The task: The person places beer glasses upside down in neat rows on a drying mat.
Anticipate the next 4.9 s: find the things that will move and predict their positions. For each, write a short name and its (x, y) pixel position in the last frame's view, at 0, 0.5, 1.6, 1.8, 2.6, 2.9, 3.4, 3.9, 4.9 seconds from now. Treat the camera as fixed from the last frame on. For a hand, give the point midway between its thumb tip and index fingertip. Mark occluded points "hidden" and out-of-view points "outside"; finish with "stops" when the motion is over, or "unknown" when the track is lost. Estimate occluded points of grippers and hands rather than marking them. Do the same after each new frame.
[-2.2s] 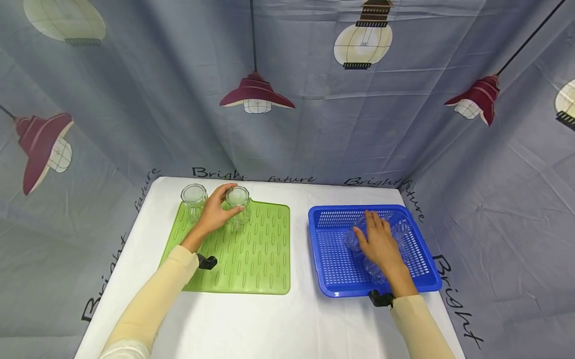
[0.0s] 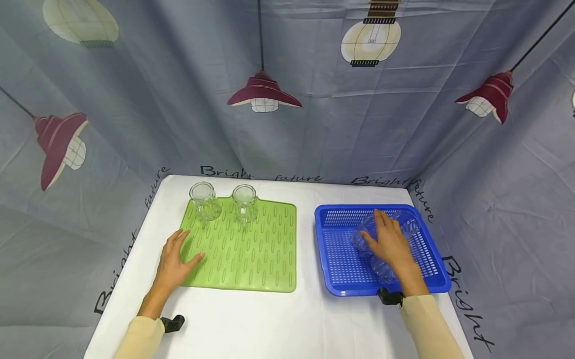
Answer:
clear glass beer mug: (366, 233) (366, 233) (363, 232) (362, 233) (357, 229) (355, 229) (348, 227) (343, 224) (325, 223)
left hand: (202, 242) (211, 253) unknown
right hand: (377, 221) (378, 224) (374, 222) (373, 221) (366, 218) (363, 217) (355, 216) (351, 212) (333, 211)

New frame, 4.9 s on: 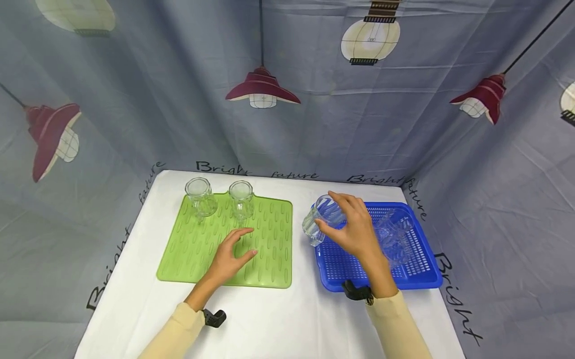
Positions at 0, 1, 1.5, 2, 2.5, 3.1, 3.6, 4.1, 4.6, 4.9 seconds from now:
clear glass beer mug: (323, 219) (303, 221) (290, 226) (281, 231) (281, 233) (277, 233) (279, 236) (283, 239) (272, 246) (263, 248)
left hand: (262, 241) (275, 238) (283, 236) (282, 238) (282, 240) (274, 240) (270, 241) (273, 243) (273, 239) (272, 237)
right hand: (331, 208) (309, 210) (295, 217) (286, 222) (284, 225) (293, 226) (302, 232) (311, 237) stops

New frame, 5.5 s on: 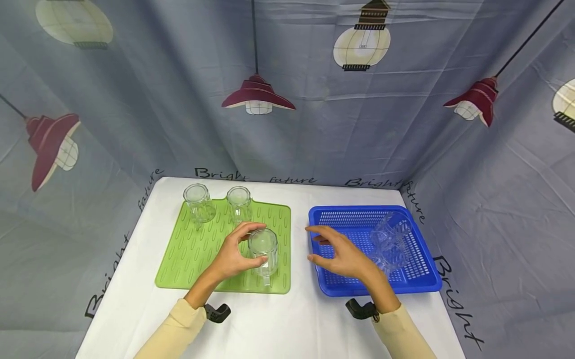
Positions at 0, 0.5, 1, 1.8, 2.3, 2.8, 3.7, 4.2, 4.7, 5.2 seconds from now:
clear glass beer mug: (264, 251) (265, 246) (266, 240) (271, 227) (273, 221) (277, 213) (279, 208) stops
left hand: (274, 242) (274, 238) (276, 231) (279, 219) (281, 212) (285, 205) (288, 201) (288, 198) (287, 198) (281, 205)
right hand: (315, 243) (322, 244) (341, 244) (382, 244) (394, 246) stops

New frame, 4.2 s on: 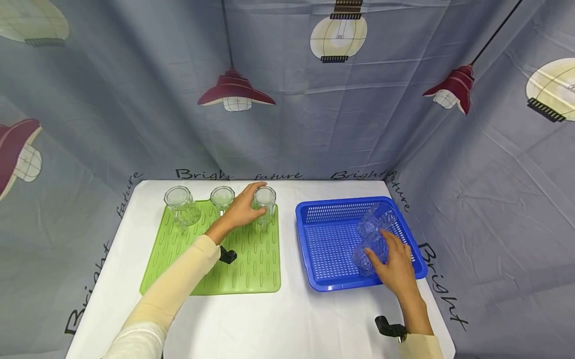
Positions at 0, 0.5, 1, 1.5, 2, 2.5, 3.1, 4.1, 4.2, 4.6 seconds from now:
clear glass beer mug: (370, 255) (370, 255) (370, 255) (370, 255) (370, 255) (370, 255) (370, 255) (359, 249) (358, 249) (354, 246)
left hand: (274, 195) (273, 196) (266, 203) (246, 224) (194, 237) (184, 256) (185, 260) stops
right hand: (383, 241) (382, 241) (382, 241) (382, 241) (382, 241) (381, 240) (381, 240) (371, 236) (369, 235) (364, 232)

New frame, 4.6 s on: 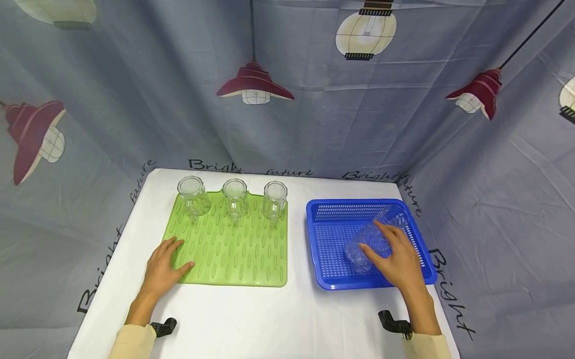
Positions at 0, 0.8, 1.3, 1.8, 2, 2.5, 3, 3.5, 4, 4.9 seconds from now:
clear glass beer mug: (366, 248) (358, 241) (352, 239) (344, 235) (341, 234) (330, 233) (318, 233) (305, 235) (293, 237) (273, 240)
left hand: (194, 252) (193, 252) (194, 252) (194, 252) (194, 252) (194, 252) (194, 253) (197, 252) (204, 251) (236, 256)
right hand: (376, 235) (366, 229) (360, 226) (351, 225) (348, 224) (337, 223) (324, 223) (310, 226) (297, 227) (274, 231)

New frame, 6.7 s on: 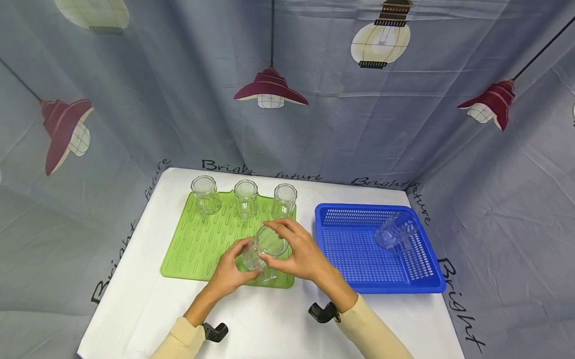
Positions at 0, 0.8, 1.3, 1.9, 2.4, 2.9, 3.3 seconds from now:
clear glass beer mug: (266, 247) (268, 248) (269, 249) (271, 249) (273, 247) (275, 246) (255, 255)
right hand: (271, 240) (286, 239) (291, 238) (295, 238) (299, 236) stops

